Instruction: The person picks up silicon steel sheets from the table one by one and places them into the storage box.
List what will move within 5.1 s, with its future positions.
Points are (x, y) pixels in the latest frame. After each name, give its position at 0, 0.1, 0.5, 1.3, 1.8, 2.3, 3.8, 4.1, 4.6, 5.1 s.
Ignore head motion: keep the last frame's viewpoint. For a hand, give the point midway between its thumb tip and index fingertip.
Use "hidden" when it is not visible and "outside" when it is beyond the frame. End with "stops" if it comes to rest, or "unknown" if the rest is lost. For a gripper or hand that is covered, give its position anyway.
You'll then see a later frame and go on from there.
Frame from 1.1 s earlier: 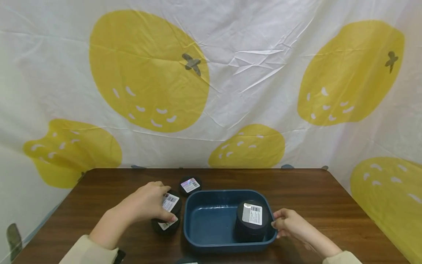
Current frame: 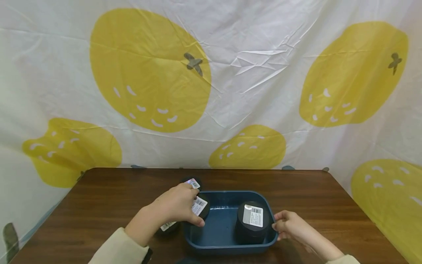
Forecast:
black round disc with barcode label: (198, 207) (199, 208) (204, 211) (209, 220) (210, 223) stops
left hand: (198, 205) (200, 205) (204, 206) (208, 217) (209, 221) (208, 224) (216, 216) (218, 207) (209, 197) (191, 189)

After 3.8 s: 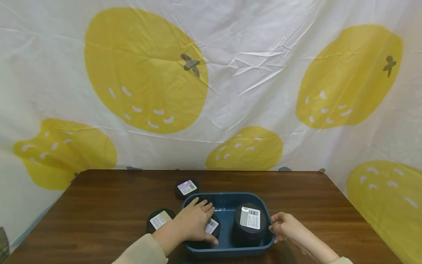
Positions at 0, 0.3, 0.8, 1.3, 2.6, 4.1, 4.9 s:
black round disc with barcode label: (160, 221) (160, 221) (160, 221) (160, 221) (164, 224) (162, 220) (173, 211)
left hand: (213, 218) (215, 209) (206, 199) (188, 191) (171, 215) (167, 212) (178, 203)

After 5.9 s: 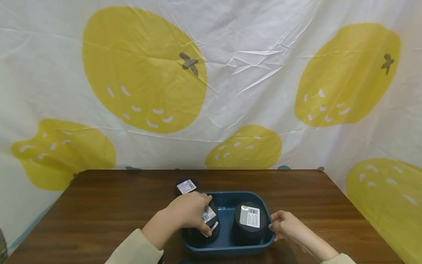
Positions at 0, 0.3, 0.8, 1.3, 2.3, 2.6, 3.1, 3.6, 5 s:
left hand: (208, 210) (211, 212) (211, 218) (212, 217) (200, 198) (190, 193) (176, 182) (179, 179) (187, 182)

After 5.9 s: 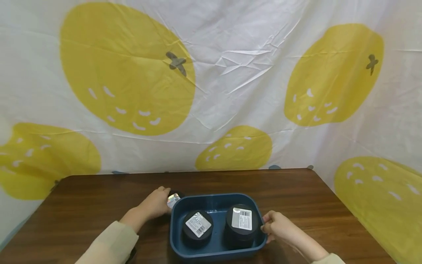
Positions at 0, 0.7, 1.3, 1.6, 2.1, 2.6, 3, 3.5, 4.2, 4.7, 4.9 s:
black round disc with barcode label: (172, 200) (165, 210) (156, 212) (154, 207) (168, 201) (189, 207) (200, 215) (201, 222) stops
left hand: (173, 195) (167, 205) (158, 205) (157, 200) (170, 193) (189, 199) (199, 206) (199, 215) stops

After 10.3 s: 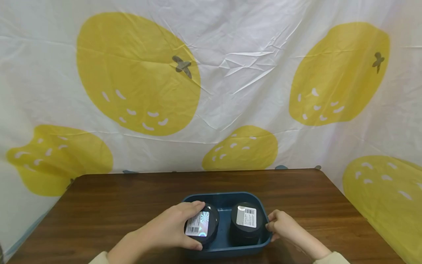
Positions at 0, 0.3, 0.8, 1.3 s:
black round disc with barcode label: (199, 224) (201, 215) (203, 213) hidden
left hand: (201, 218) (203, 208) (205, 207) unknown

